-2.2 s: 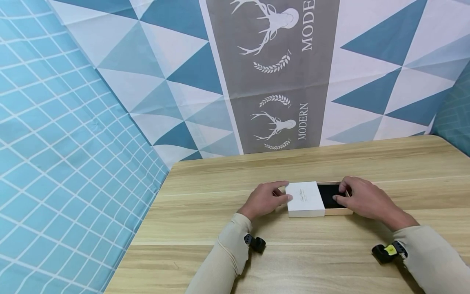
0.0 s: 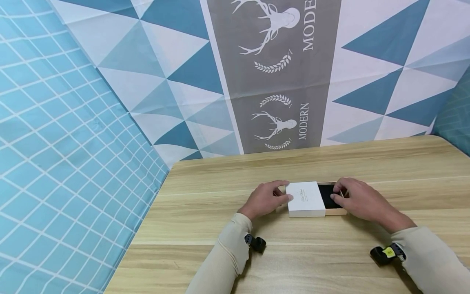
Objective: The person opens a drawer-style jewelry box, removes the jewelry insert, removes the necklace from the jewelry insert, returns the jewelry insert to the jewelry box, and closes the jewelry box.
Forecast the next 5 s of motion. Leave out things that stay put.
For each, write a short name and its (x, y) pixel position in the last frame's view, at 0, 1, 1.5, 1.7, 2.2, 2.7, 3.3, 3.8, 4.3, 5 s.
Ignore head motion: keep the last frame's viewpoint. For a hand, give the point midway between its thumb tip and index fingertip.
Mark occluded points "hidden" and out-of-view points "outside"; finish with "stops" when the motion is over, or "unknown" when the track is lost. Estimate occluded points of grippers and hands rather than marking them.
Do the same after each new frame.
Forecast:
right hand: (330, 196) (327, 197) (326, 197) (325, 198) (324, 197) (322, 196) stops

